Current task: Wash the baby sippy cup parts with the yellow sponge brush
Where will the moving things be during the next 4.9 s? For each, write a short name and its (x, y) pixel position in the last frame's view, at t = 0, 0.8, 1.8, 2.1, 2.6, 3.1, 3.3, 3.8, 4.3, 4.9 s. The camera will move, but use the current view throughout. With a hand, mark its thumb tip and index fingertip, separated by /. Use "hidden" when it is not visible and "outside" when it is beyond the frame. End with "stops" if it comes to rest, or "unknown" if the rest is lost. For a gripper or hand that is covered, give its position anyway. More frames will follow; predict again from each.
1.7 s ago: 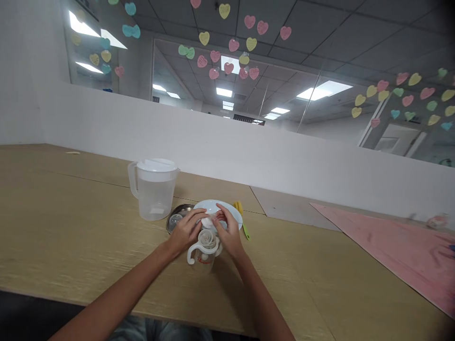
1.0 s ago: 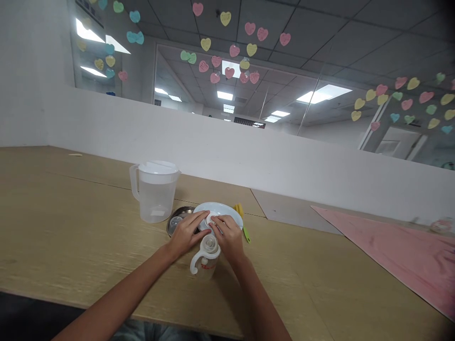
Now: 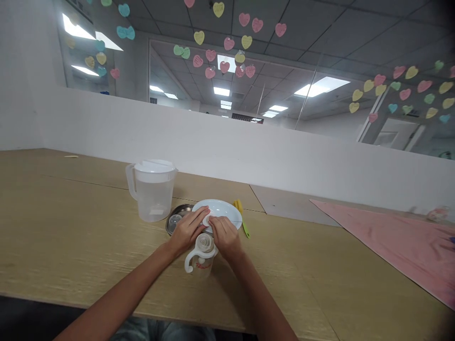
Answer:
clear sippy cup with white handles: (203, 257) (203, 257) (196, 257) (201, 251) (207, 247) (207, 245) (208, 245) (201, 241) stops
white sippy lid with spout and straw: (208, 221) (206, 219) (201, 240) (206, 235) (209, 232) (209, 229) (210, 230) (208, 229) stops
left hand: (204, 225)/(210, 211) (203, 226)/(206, 210) (201, 254)/(210, 223) (203, 247)/(210, 217) (204, 242)/(208, 222) stops
right hand: (212, 224)/(206, 220) (212, 228)/(206, 220) (206, 246)/(199, 236) (214, 228)/(207, 220) (217, 226)/(212, 213) (220, 222)/(216, 216) (223, 224)/(219, 221) (208, 245)/(200, 245) (219, 233)/(212, 231) (211, 239)/(207, 236)

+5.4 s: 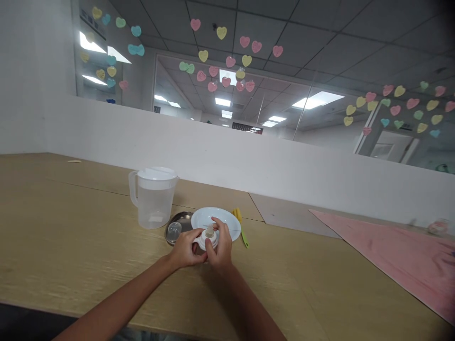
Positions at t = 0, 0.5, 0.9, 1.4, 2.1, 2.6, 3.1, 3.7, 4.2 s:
clear plastic dome cap: (174, 230) (174, 230) hidden hidden (198, 224) (201, 224) (203, 226) (208, 231) (210, 230)
left hand: (203, 252)/(207, 239) (201, 252)/(206, 236) (187, 228)/(192, 218) (179, 226)/(183, 221) (192, 231)/(190, 229) (194, 233)/(196, 232) (198, 238)/(200, 234) (206, 245)/(209, 226) (205, 245)/(207, 222)
right hand: (209, 239)/(213, 219) (203, 234)/(206, 232) (202, 235)/(206, 230) (202, 234)/(209, 223) (217, 229)/(216, 230) (211, 237)/(211, 221) (211, 237)/(212, 221) (213, 238)/(214, 221) (213, 237)/(216, 223)

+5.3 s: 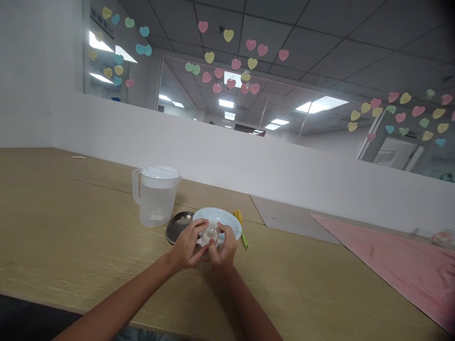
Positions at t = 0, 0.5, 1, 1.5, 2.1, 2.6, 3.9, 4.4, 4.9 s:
clear plastic dome cap: (211, 231) (212, 231) (212, 230) (213, 229) (217, 228) (217, 227) stops
left hand: (206, 246)/(209, 226) (206, 246)/(209, 226) (207, 245)/(208, 225) (207, 250)/(207, 224) (209, 253)/(207, 220) (209, 253)/(209, 223) (211, 253)/(211, 234) stops
right hand: (215, 239)/(217, 226) (214, 238)/(217, 226) (213, 239)/(218, 225) (212, 239)/(217, 224) (218, 231)/(225, 218) (218, 225)/(220, 219) (222, 220)/(223, 220) stops

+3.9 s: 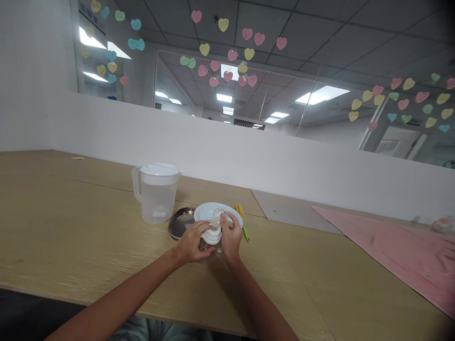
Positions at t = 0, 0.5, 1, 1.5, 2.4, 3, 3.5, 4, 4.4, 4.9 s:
clear plastic dome cap: (219, 219) (220, 219) (220, 219) (221, 219) (242, 213) hidden hidden hidden hidden hidden
left hand: (213, 247)/(213, 228) (213, 247)/(212, 230) (212, 247)/(213, 230) (213, 247)/(213, 229) (212, 247)/(212, 229) (212, 246)/(213, 229) (212, 246)/(212, 229) (210, 246)/(211, 227) (207, 245)/(209, 219) (209, 244)/(208, 219)
right hand: (223, 214)/(223, 214) (225, 213)/(223, 214) (224, 215)/(225, 212) (225, 215)/(226, 212) (242, 215)/(248, 209) (225, 222)/(218, 221) (227, 217)/(222, 217) (221, 224)/(215, 223) (206, 231)/(212, 225) (214, 228)/(219, 209)

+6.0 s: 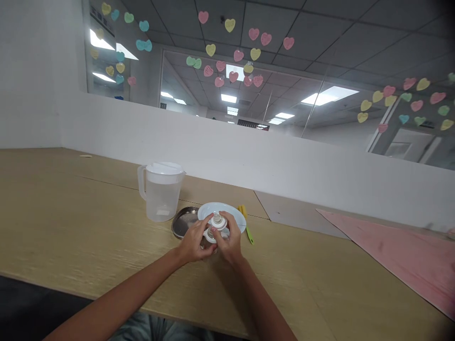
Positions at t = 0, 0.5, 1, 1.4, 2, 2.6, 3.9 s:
white sippy lid with spout and straw: (218, 222) (253, 212) (249, 213) (240, 215) (234, 217) stops
right hand: (216, 228)/(221, 214) (246, 212)/(259, 210) (242, 211)/(254, 211) (233, 217)/(242, 213) (230, 221)/(237, 214) stops

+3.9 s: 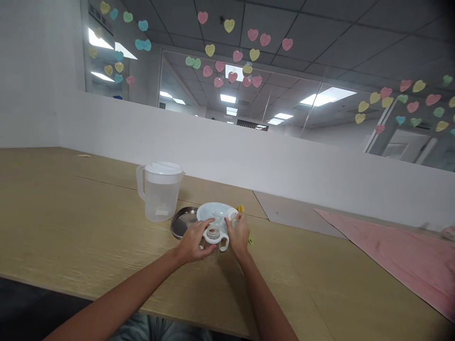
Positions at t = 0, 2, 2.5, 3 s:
translucent pitcher with white lid: (162, 191) hidden hidden (181, 184)
right hand: (229, 218)/(234, 217) (229, 220)/(232, 218) (231, 225)/(230, 218) (234, 227)/(229, 219)

